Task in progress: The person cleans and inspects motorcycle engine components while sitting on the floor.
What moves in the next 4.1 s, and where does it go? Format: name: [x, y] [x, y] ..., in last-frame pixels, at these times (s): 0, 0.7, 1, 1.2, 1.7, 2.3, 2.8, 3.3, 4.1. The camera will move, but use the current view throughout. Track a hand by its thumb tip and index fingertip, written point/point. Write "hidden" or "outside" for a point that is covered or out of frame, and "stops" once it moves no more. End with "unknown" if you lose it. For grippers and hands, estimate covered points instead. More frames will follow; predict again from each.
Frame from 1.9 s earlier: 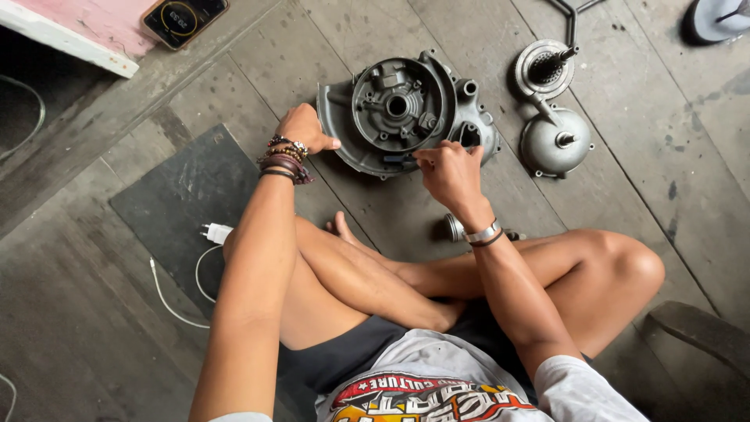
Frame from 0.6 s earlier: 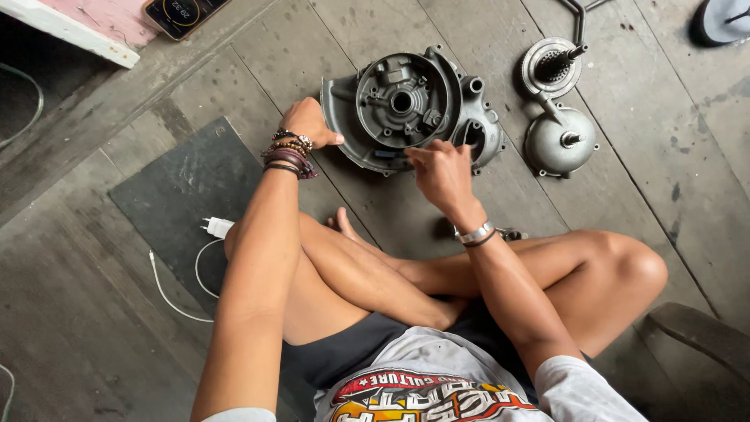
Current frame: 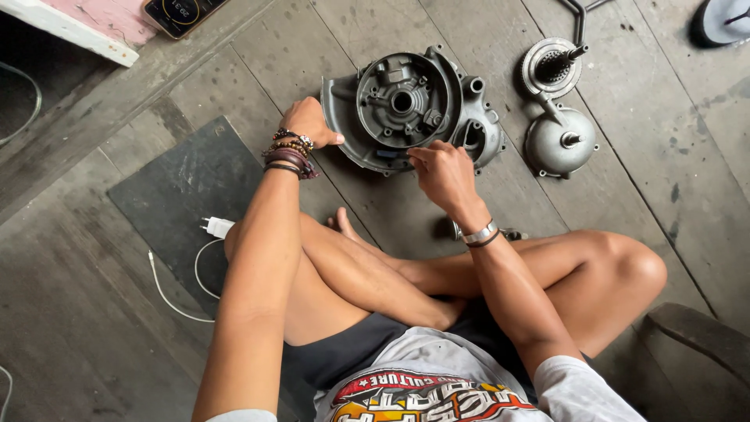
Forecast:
right hand: [413, 161]/[409, 157] [419, 161]/[420, 158] [415, 162]/[417, 158] [427, 158]/[425, 157] [426, 158]/[424, 157] [421, 159]/[419, 157] [424, 160]/[421, 157] [425, 160]/[423, 158] [412, 161]/[412, 159]

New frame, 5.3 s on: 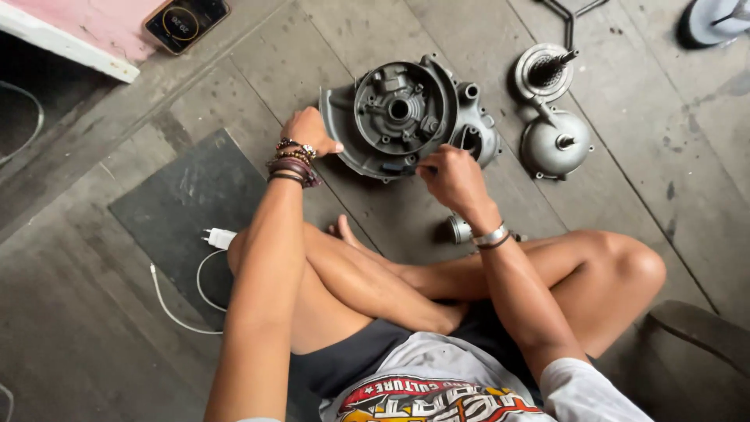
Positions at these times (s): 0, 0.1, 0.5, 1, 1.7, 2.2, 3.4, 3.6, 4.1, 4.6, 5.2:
small blue and black brush: [411, 165] [404, 166] [412, 166] [414, 164] [414, 169] [412, 168] [410, 163] [394, 164] [409, 163] stops
right hand: [419, 171]/[419, 167] [411, 172]/[410, 170] [421, 171]/[420, 167] [428, 166]/[419, 164] [426, 171]/[422, 167] [423, 170]/[419, 168] [418, 167]/[416, 162] [401, 171]/[400, 168] [416, 168]/[416, 164] [419, 164]/[418, 161] [422, 166]/[420, 162]

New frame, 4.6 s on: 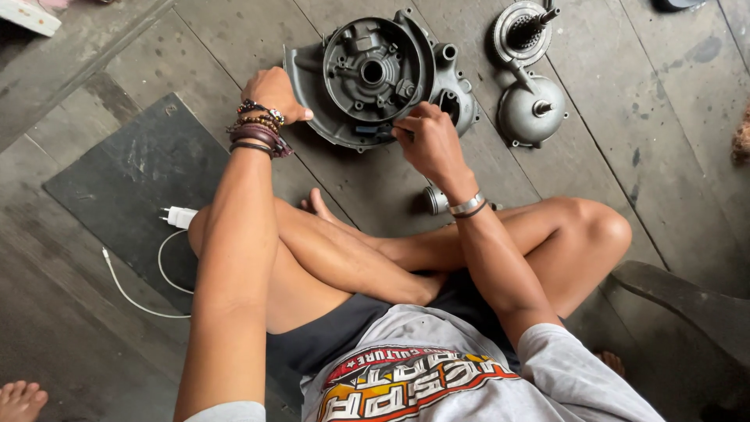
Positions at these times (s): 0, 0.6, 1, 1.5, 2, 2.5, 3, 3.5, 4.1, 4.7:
small blue and black brush: [387, 129] [390, 129] [389, 131] [379, 134] [372, 130] [389, 132] [388, 128] [386, 128] [372, 133] [384, 131]
left hand: [311, 117]/[282, 99] [311, 116]/[288, 96] [312, 117]/[286, 103] [269, 88]/[257, 86] [281, 89]/[273, 93] [302, 100]/[270, 96] [311, 107]/[280, 98] [300, 110]/[273, 91] [300, 111]/[287, 117] [321, 108]/[319, 110]
right hand: [394, 130]/[393, 126] [398, 132]/[395, 127] [397, 136]/[395, 133] [383, 137]/[385, 139] [382, 135]/[381, 140] [397, 140]/[397, 137] [397, 133]/[394, 131] [395, 131]/[392, 130] [381, 136]/[378, 129] [392, 135]/[391, 132]

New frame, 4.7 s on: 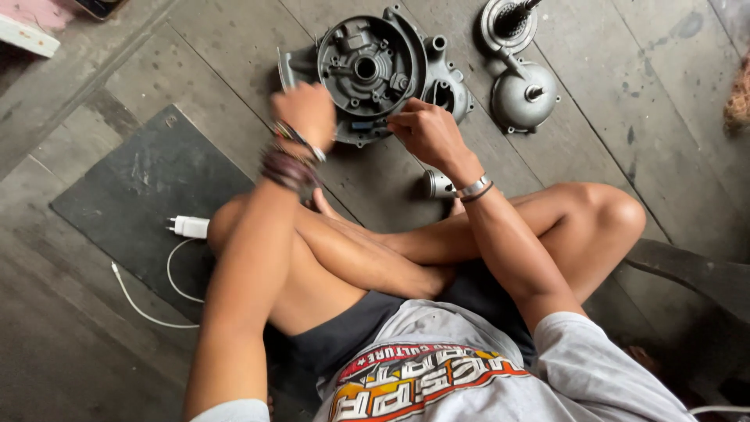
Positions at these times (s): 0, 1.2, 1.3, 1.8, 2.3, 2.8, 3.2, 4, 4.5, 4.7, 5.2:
small blue and black brush: [382, 124] [386, 123] [386, 121] [377, 122] [436, 101] [438, 129] [429, 136] [444, 123] [433, 145] [439, 132] [443, 125]
metal piston with connecting rod: [439, 185] [443, 196] [440, 194] [323, 100] [354, 117] [373, 132] [378, 136] [385, 134] [386, 138] [386, 134] [387, 125]
left hand: [319, 106]/[317, 109] [445, 218]/[439, 184] [448, 218]/[441, 175] [325, 107]/[324, 60] [392, 123]/[351, 85] [386, 118]/[377, 97] [391, 110]/[382, 99] [404, 112]/[393, 101] [413, 113]/[394, 104] [407, 114]/[390, 101] [398, 110]/[392, 90]
right hand: [391, 127]/[389, 124] [395, 125]/[393, 118] [397, 122]/[395, 115] [386, 128]/[383, 126] [444, 100]/[442, 97] [436, 128]/[441, 128] [429, 131]/[436, 131] [446, 121]/[452, 119] [433, 144]/[436, 141] [436, 131]/[443, 130] [440, 122]/[448, 123]

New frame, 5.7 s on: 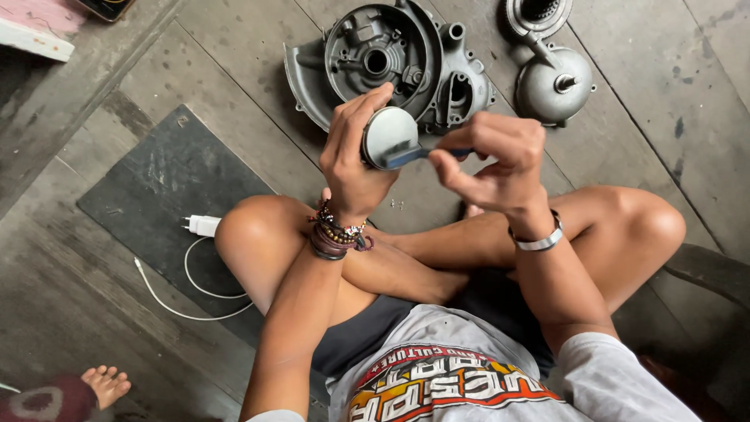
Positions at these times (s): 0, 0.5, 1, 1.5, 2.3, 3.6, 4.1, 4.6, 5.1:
small blue and black brush: [431, 154] [432, 160] [451, 140] [458, 134] [455, 133] [436, 158] [454, 138] [455, 141] [430, 163]
metal piston with connecting rod: [386, 138] [385, 135] [390, 145] [397, 152] [394, 144] [395, 148] [401, 153] [396, 155] [388, 154]
left hand: [408, 122]/[386, 97] [414, 126]/[386, 92] [411, 127]/[397, 98] [414, 131]/[414, 105] [409, 128]/[399, 95] [405, 128]/[407, 99] [407, 132]/[414, 104] [409, 139]/[410, 110] [409, 138]/[400, 113]
right hand: [429, 150]/[436, 151] [427, 159]/[438, 158] [449, 138]/[457, 138] [456, 130]/[465, 131] [458, 124]/[468, 134] [430, 156]/[442, 155] [449, 133]/[459, 135] [451, 139]/[459, 137] [428, 162]/[438, 160]

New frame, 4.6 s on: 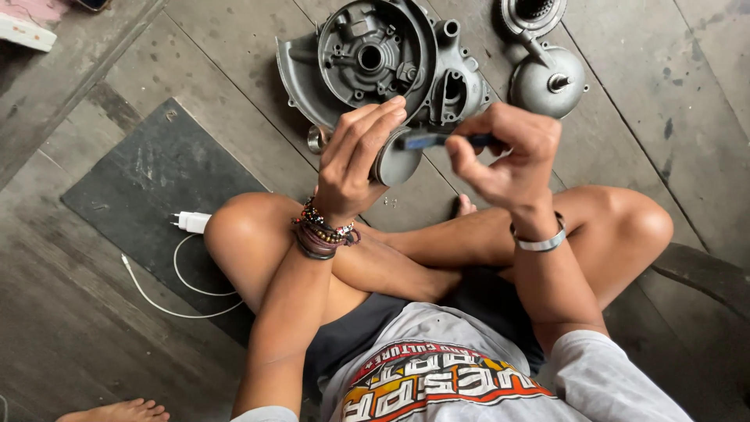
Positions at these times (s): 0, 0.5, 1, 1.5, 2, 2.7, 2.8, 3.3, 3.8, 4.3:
small blue and black brush: [449, 141] [424, 163] [438, 138] [449, 132] [452, 129] [447, 133] [459, 124] [451, 136] [430, 154] [420, 163]
metal piston with connecting rod: [389, 155] [381, 154] [375, 141] [377, 138] [378, 134] [389, 146] [390, 147] [389, 153] [388, 149] [387, 147]
left hand: [402, 138]/[403, 109] [402, 137]/[393, 112] [386, 121]/[382, 101] [389, 120]/[383, 98] [396, 124]/[381, 99] [398, 120]/[411, 107] [404, 122]/[412, 109] [400, 126]/[416, 113] [393, 123]/[400, 109] [399, 130]/[400, 107]
right hand: [444, 139]/[453, 137] [422, 161]/[431, 160] [434, 137]/[443, 135] [449, 126]/[457, 128] [449, 123]/[459, 127] [444, 128]/[455, 127] [456, 119]/[465, 120] [443, 135]/[454, 137] [425, 151]/[437, 152] [415, 160]/[426, 159]

